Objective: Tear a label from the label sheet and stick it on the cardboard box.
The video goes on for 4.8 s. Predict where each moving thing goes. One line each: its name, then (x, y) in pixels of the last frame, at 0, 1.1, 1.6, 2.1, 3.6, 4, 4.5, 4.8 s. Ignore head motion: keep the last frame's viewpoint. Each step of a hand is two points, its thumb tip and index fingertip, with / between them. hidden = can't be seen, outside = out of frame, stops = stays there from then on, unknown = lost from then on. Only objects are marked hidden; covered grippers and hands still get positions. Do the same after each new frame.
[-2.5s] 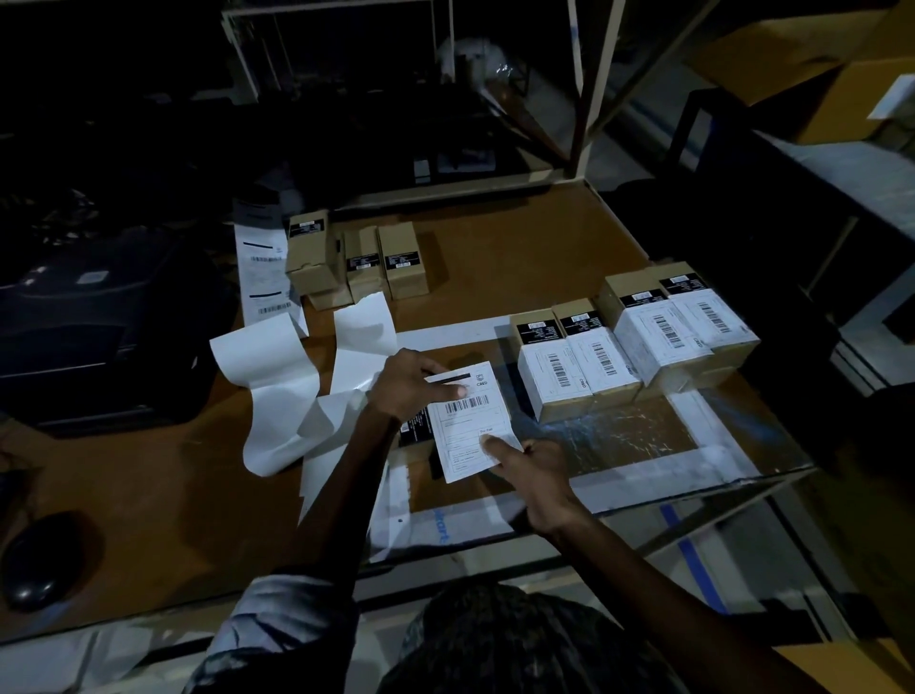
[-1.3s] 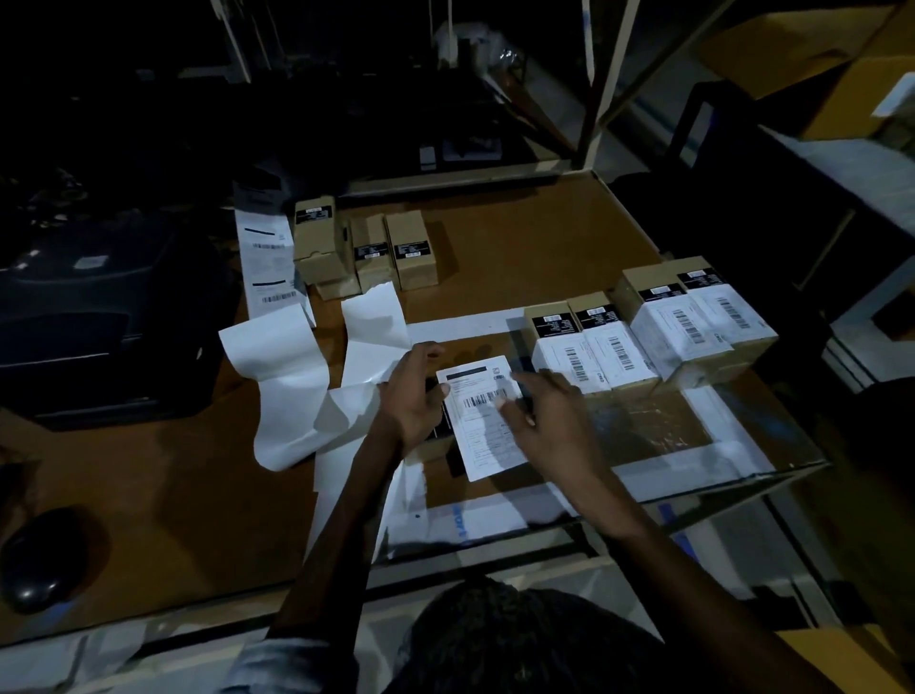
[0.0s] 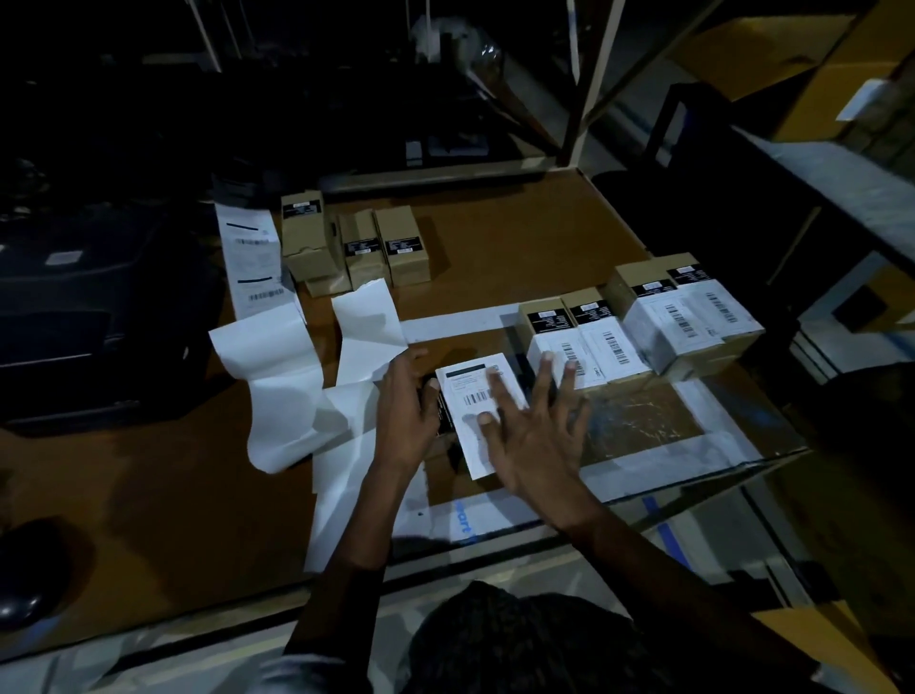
white barcode shipping label: (478, 411) (483, 411) (488, 417) (484, 425) (486, 424) (487, 427) (490, 425) (493, 422)
left hand: (433, 378)/(427, 350) (435, 376)/(428, 353) (465, 375)/(461, 371) (465, 371)/(451, 369) (468, 385)/(453, 383) (474, 374)/(469, 370) (477, 372)/(459, 384) (476, 370)/(449, 394)
right hand: (481, 412)/(499, 363) (501, 412)/(523, 364) (506, 395)/(488, 374) (489, 388)/(474, 374) (512, 395)/(492, 369) (489, 383)/(472, 371) (489, 378)/(477, 366) (506, 368)/(505, 360)

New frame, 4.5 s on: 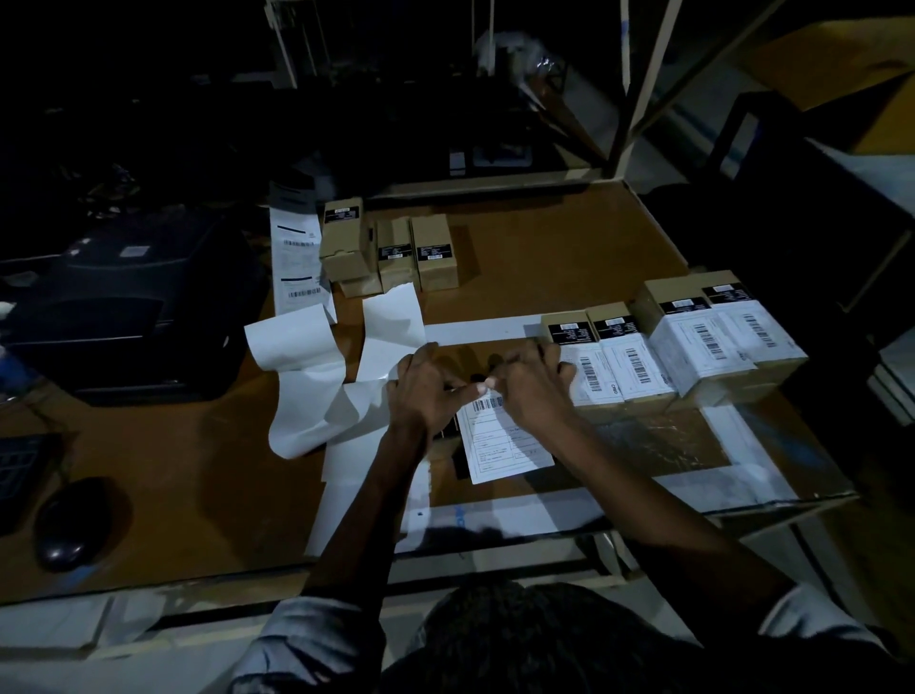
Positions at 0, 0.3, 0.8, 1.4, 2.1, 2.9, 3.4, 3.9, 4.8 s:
small cardboard box: (449, 426) (450, 428) (451, 428) (452, 420) (480, 387) (479, 367) (476, 375) (475, 390) (478, 386)
white barcode shipping label: (497, 434) (501, 431) (500, 431) (499, 431) (481, 367) (478, 342) (476, 349) (475, 369) (485, 362)
left hand: (487, 380)/(470, 390) (485, 377)/(460, 399) (484, 382)/(449, 402) (454, 436)/(458, 398) (452, 387)/(460, 344) (482, 399)/(459, 283) (478, 394)/(473, 287) (478, 395)/(477, 309) (486, 360)/(472, 335)
right hand: (500, 386)/(491, 374) (519, 378)/(520, 370) (521, 377)/(531, 366) (557, 444)/(526, 393) (525, 386)/(510, 353) (503, 387)/(483, 331) (503, 388)/(478, 345) (496, 384)/(487, 370) (506, 381)/(499, 353)

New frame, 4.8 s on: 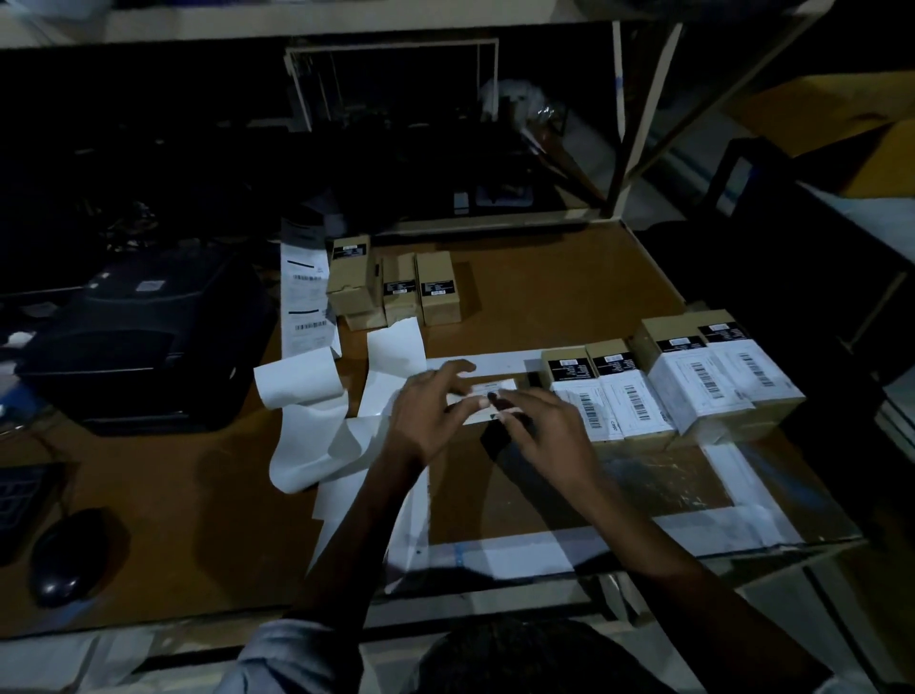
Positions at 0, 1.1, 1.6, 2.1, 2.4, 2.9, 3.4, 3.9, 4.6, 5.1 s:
small cardboard box: (479, 422) (478, 424) (476, 426) (450, 416) (447, 410) (444, 410) (441, 406) (443, 404) (455, 430) (459, 441)
white barcode shipping label: (486, 398) (481, 401) (480, 399) (484, 397) (473, 400) (492, 393) (494, 393) (493, 393) (485, 415) (495, 438)
left hand: (487, 396)/(473, 371) (469, 422)/(467, 376) (476, 426)/(447, 344) (471, 426)/(417, 334) (476, 419)/(403, 333) (464, 411)/(406, 336) (467, 400)/(409, 333) (472, 411)/(418, 332) (469, 443)/(456, 379) (472, 466)/(413, 384)
right hand: (506, 417)/(499, 389) (528, 418)/(506, 396) (516, 430)/(499, 407) (453, 450)/(465, 408) (468, 417)/(493, 377) (439, 429)/(460, 383) (429, 434)/(445, 387) (426, 439)/(443, 390) (472, 460)/(483, 414) (506, 467)/(504, 399)

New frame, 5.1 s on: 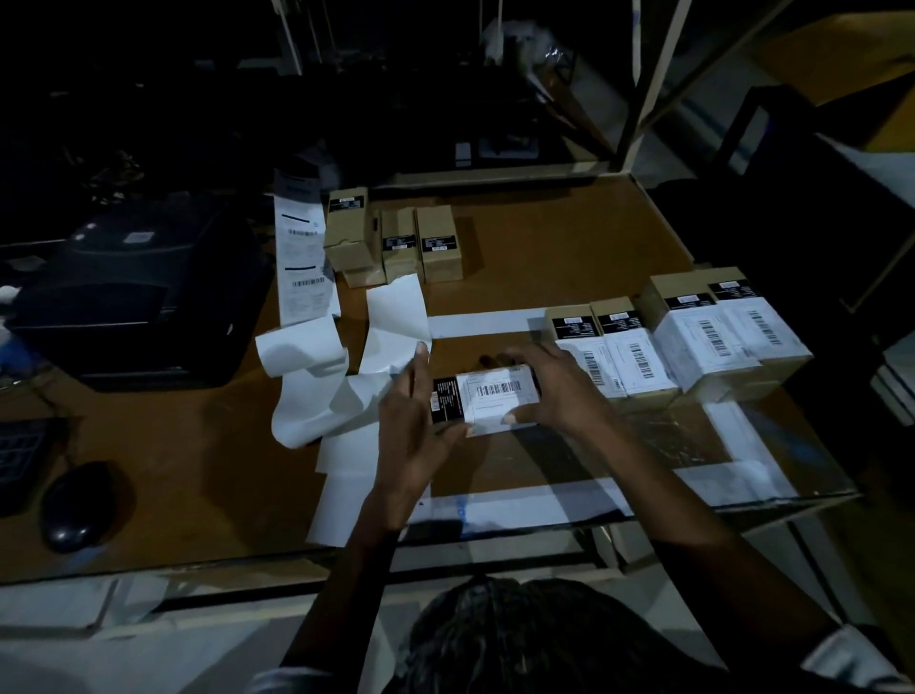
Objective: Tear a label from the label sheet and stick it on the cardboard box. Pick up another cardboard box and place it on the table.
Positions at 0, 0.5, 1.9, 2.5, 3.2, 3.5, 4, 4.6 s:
small cardboard box: (460, 398) (466, 383) (630, 309) (640, 317) stops
white barcode shipping label: (497, 395) (497, 389) (645, 335) (661, 337) stops
small cardboard box: (349, 229) (349, 229) (349, 229) (349, 229) (344, 216) (346, 218) (382, 238) (476, 373)
left hand: (474, 421)/(415, 340) (454, 387)/(376, 331) (633, 322)/(619, 288) (506, 319)/(500, 311) (342, 227)/(321, 225) (302, 209)/(341, 234) (300, 206)/(362, 227) (394, 369)/(418, 361)
right hand: (508, 423)/(507, 355) (503, 425)/(520, 364) (637, 373)/(679, 350) (567, 339)/(569, 327) (396, 247)/(391, 237) (337, 220)/(349, 230) (352, 232)/(391, 232) (497, 389)/(512, 357)

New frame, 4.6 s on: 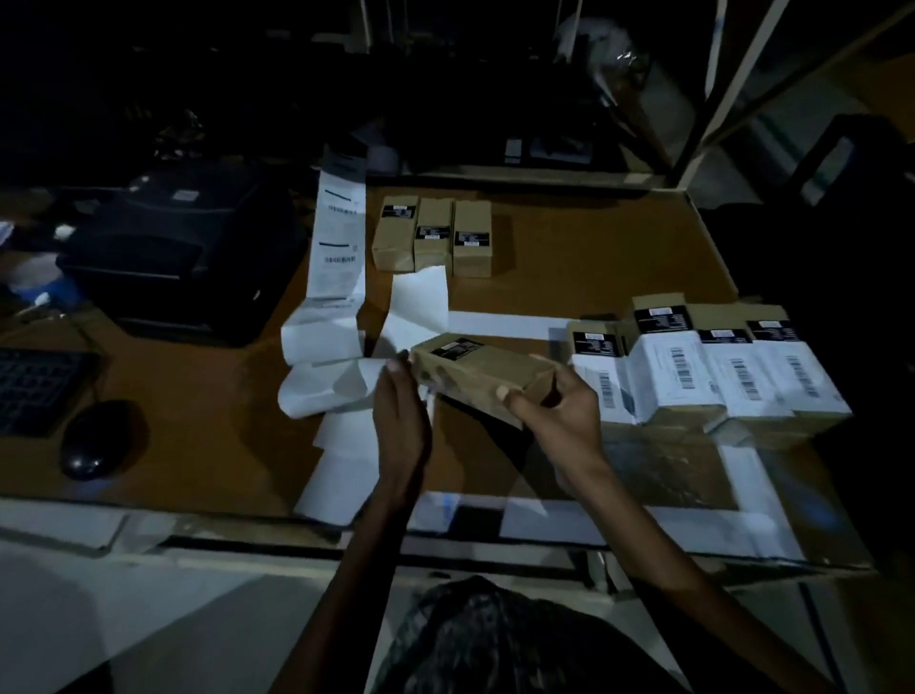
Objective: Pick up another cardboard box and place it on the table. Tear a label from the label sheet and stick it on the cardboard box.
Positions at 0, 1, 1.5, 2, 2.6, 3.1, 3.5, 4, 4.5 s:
small cardboard box: (482, 375) (453, 417) (454, 406) stops
white barcode shipping label: hidden hidden (299, 300) (296, 304) (301, 328) (304, 325) (304, 324) (306, 321) (283, 285)
long white label sheet: (327, 308) (327, 308) (340, 303) (342, 299) (334, 311) (335, 309) (333, 309) (346, 312) (338, 342)
left hand: (399, 357)/(425, 353) (405, 389)/(418, 405) (285, 313)/(295, 314) (311, 318)/(304, 308) (332, 362)/(325, 359) (330, 361)/(330, 354) (327, 356)/(330, 356) (291, 308)/(297, 314) (245, 243)/(249, 257)
right hand: (500, 394)/(521, 364) (485, 385)/(469, 344) (348, 322)/(361, 316) (333, 348)/(341, 339) (330, 382)/(331, 360) (339, 372)/(331, 358) (338, 373)/(333, 357) (348, 386)/(361, 343) (343, 391)/(329, 333)

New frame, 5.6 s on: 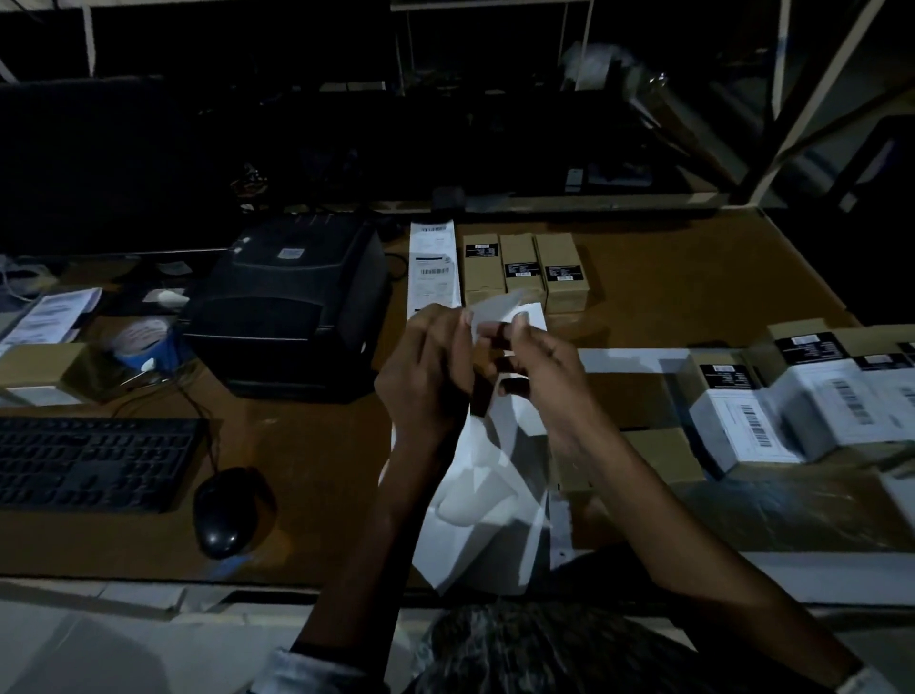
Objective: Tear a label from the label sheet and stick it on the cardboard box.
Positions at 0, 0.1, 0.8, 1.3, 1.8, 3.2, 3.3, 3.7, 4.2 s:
white barcode shipping label: (489, 312) (498, 308) (563, 372) (672, 420) (703, 420) (654, 467) stops
left hand: (458, 318)/(450, 320) (475, 333)/(467, 327) (545, 350)/(525, 325) (648, 364)/(639, 369) (700, 353)/(691, 360) (641, 409)/(627, 413) stops
right hand: (512, 317)/(479, 333) (535, 307)/(485, 327) (597, 400)/(588, 398) (702, 463)/(702, 450) (705, 465)/(705, 463) (673, 492)/(673, 497) stops

